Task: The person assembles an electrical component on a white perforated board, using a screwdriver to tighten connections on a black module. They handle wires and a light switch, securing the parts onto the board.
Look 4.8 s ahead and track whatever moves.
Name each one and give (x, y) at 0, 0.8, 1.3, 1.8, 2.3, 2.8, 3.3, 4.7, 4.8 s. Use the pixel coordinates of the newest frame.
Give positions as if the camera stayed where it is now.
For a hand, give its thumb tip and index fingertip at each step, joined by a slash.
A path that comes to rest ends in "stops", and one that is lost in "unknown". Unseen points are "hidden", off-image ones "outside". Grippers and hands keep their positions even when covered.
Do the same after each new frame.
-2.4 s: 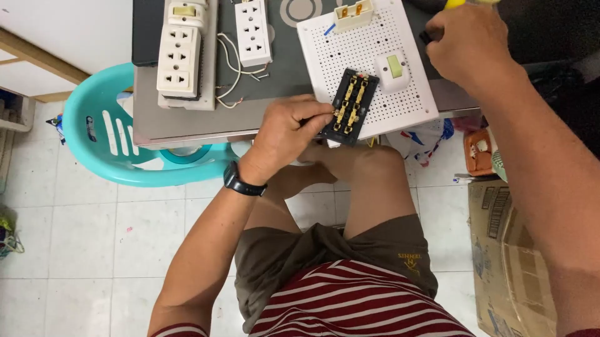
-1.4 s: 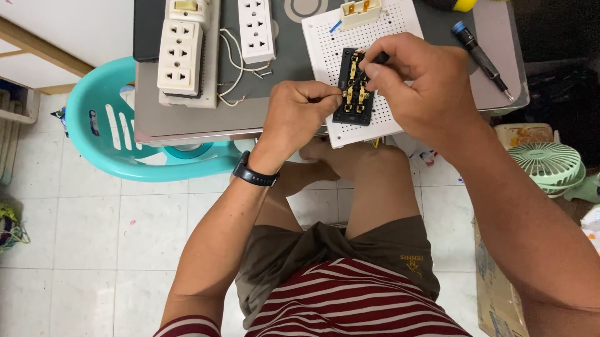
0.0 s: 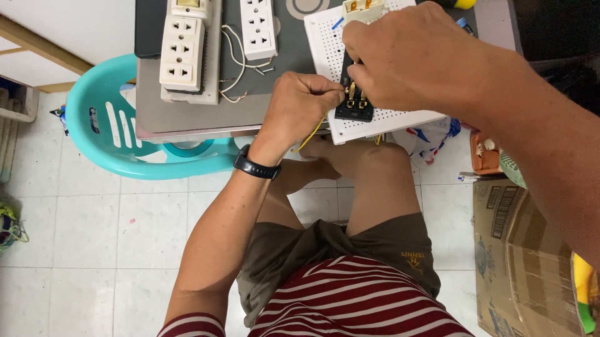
black socket module with brass contacts: (356, 87) (356, 86) (356, 87) (357, 85) (363, 72) stops
small black screwdriver: hidden hidden hidden (364, 52) (418, 58) (462, 64) (458, 68) stops
short yellow wire: (316, 128) (314, 129) (315, 130) (317, 132) (343, 87) (328, 114) stops
short white wire: (243, 58) (243, 58) (243, 58) (243, 58) (243, 58) (241, 50) hidden (328, 113) (330, 130)
left hand: (339, 93)/(344, 101) (339, 93)/(343, 98) (338, 94)/(344, 99) (338, 96)/(330, 109) (322, 87)/(311, 111) (236, 79)/(228, 83) (188, 25)/(198, 39) (302, 154)/(307, 158) (310, 165)/(314, 170)
right hand: (360, 66)/(377, 53) (354, 66)/(390, 65) (349, 59)/(374, 53) (347, 62)/(389, 65) (503, 30)/(500, 51) (461, 65)/(471, 55) (492, 79)/(483, 85) (347, 81)/(330, 88) (348, 91)/(331, 93)

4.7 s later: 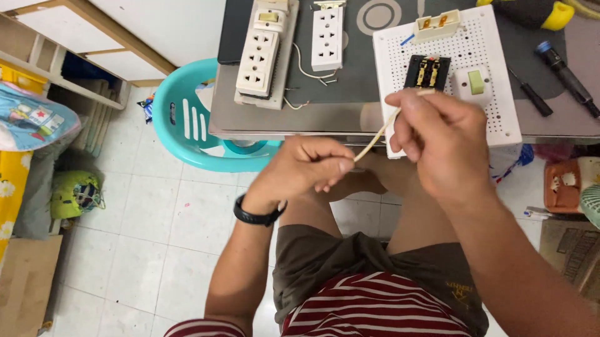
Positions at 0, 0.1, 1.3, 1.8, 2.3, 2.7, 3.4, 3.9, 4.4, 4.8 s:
black socket module with brass contacts: (425, 82) (425, 82) (425, 82) (425, 82) (425, 82) (425, 82) (425, 82) (425, 82) (425, 82) (417, 95)
short white wire: (382, 129) (382, 145) (399, 200) (429, 178) (434, 180) (428, 183) (413, 203) (417, 222) (435, 155) (449, 103)
cream socket and switch panel: (264, 54) (264, 54) (263, 38) (268, 51) (260, 59) stops
left hand: (351, 166)/(355, 169) (358, 177)/(361, 182) (262, 58)/(253, 44) (271, 69)/(250, 37) (428, 168)/(434, 163) (408, 165)/(415, 173) (406, 193)/(418, 186) (415, 214)/(430, 210) (428, 149)/(432, 146) (433, 106)/(418, 122)
right hand: (405, 101)/(387, 106) (405, 110)/(387, 111) (391, 212)/(408, 231) (422, 187)/(405, 190) (426, 181)/(429, 215) (427, 180)/(419, 180) (412, 211)/(399, 208) (401, 226)/(398, 223) (468, 148)/(462, 143) (454, 94)/(464, 107)

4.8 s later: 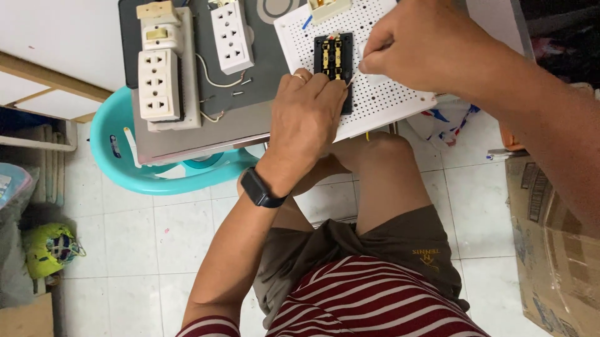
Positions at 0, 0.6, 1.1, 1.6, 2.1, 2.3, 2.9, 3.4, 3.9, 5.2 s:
black socket module with brass contacts: (334, 71) (337, 71) (338, 72) (337, 78) (345, 80) (348, 79) (338, 67) (326, 66) (326, 73) (324, 72)
small black screwdriver: (441, 47) (441, 47) (441, 47) (441, 47) (441, 47) (441, 47) (441, 47) (441, 47) hidden (354, 57)
short white wire: (354, 77) (352, 73) (354, 69) (348, 69) (368, 38) (369, 36) (373, 38) (393, 64) stops
left hand: (340, 82)/(332, 102) (336, 85)/(321, 110) (336, 84)/(332, 89) (338, 73)/(334, 80) (348, 68)/(346, 73) (351, 69)/(350, 69) (350, 74)/(350, 80) (338, 76)/(343, 81) (345, 85)/(334, 73) (342, 85)/(336, 74)
right hand: (363, 64)/(376, 76) (356, 65)/(365, 74) (354, 61)/(362, 64) (350, 61)/(355, 66) (353, 60)/(358, 64) (354, 58)/(355, 58) (355, 57)/(360, 58) (448, 33)/(463, 29) (480, 16)/(472, 8) (351, 52)/(351, 57)

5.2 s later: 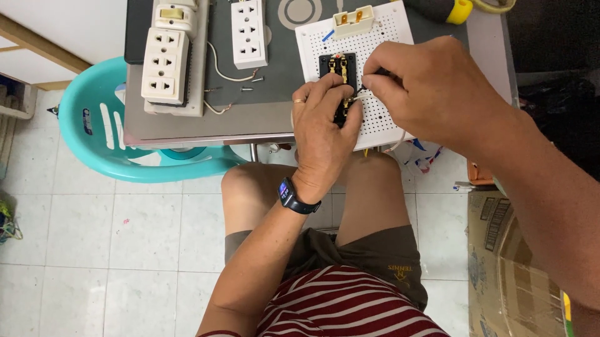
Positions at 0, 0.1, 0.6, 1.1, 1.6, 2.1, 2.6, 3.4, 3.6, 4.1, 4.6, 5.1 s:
black socket module with brass contacts: (339, 87) (339, 87) (337, 86) (336, 87) (335, 87) (336, 87) (336, 86) (337, 86) (338, 85) (328, 85) (315, 95) (319, 95)
small black screwdriver: (377, 79) (377, 78) (358, 88) (356, 87) (354, 86) (352, 85) (357, 77) (366, 64) (508, 27) (454, 80) (451, 85) (451, 85)
short white wire: (397, 136) (397, 136) (397, 136) (397, 136) (397, 136) (397, 136) (397, 136) (397, 136) (397, 136) (397, 136) (360, 83) (363, 88)
left hand: (356, 102)/(352, 91) (357, 101)/(352, 91) (354, 95)/(351, 91) (351, 92)/(347, 93) (347, 94)/(345, 96) (347, 93)/(343, 99) (344, 93)/(344, 96) (347, 92)/(343, 101) (367, 110)/(343, 72) (332, 122)/(307, 83) (328, 137)/(295, 95) (284, 132)/(290, 122)
right hand: (375, 74)/(373, 78) (370, 79)/(378, 85) (361, 68)/(395, 76) (348, 67)/(390, 77) (364, 77)/(371, 77) (354, 66)/(386, 74) (351, 69)/(386, 71) (350, 64)/(376, 59) (471, 12)/(471, 11) (451, 82)/(461, 70) (373, 107)/(379, 137) (392, 107)/(379, 114)

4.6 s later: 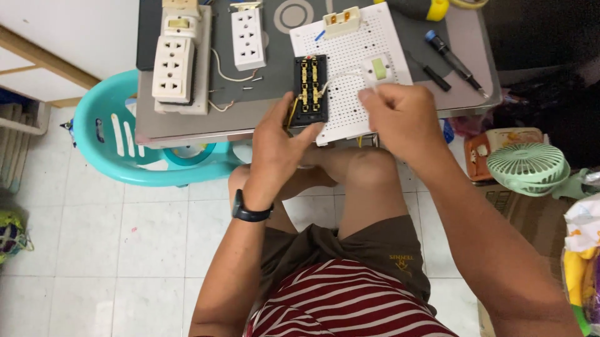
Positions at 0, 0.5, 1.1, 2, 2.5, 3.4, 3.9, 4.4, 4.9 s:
black socket module with brass contacts: (310, 91) (314, 91) (321, 103) (326, 120) (328, 125) (328, 128) (334, 124) (336, 117) (332, 128)
short yellow wire: (293, 112) (287, 116) (295, 113) (317, 103) (335, 104) (344, 105) (341, 94) (350, 86) (310, 160)
short white wire: (349, 74) (349, 78) (370, 80) (382, 106) (390, 122) (394, 126) (406, 130) (413, 133) (403, 104)
left hand: (323, 127)/(291, 91) (283, 126)/(288, 117) (292, 115)/(285, 148) (312, 98)/(315, 107) (327, 101)/(286, 103) (330, 100)/(301, 105) (336, 96)/(314, 117) (318, 113)/(329, 93) (301, 184)/(305, 169)
right hand: (363, 96)/(369, 124) (380, 96)/(369, 103) (317, 136)/(321, 111) (325, 147)/(325, 140) (327, 152)/(329, 141) (324, 155)/(330, 142) (329, 146)/(342, 129) (332, 143)/(347, 118) (343, 134)/(340, 127)

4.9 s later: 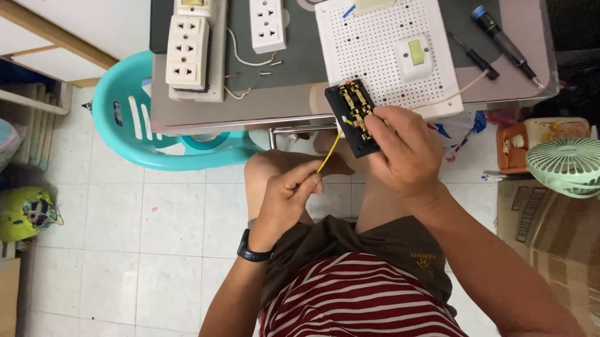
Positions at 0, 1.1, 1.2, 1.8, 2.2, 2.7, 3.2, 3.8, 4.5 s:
black socket module with brass contacts: (355, 118) (296, 143) (296, 144) (298, 148) (310, 150) (315, 152) (317, 155) (351, 152) (402, 25)
short yellow wire: (330, 153) (287, 169) (285, 171) (287, 173) (299, 176) (297, 168) (300, 220) (328, 169) (371, 37)
short white wire: (445, 97) (364, 123) (362, 117) (354, 199) (353, 193) (349, 156) (323, 140) (369, 167) (413, 113)
left hand: (319, 178)/(324, 162) (271, 138)/(278, 173) (268, 139)/(277, 172) (271, 143)/(280, 175) (284, 145)/(288, 175) (285, 131)/(298, 167) (290, 127)/(310, 161) (334, 129)/(330, 155) (357, 44)/outside
right hand: (369, 126)/(366, 119) (396, 94)/(403, 128) (393, 94)/(386, 104) (373, 180)/(348, 155) (351, 154)/(328, 155) (349, 161)/(334, 141) (347, 150)/(345, 139) (370, 191)/(374, 130) (442, 24)/outside

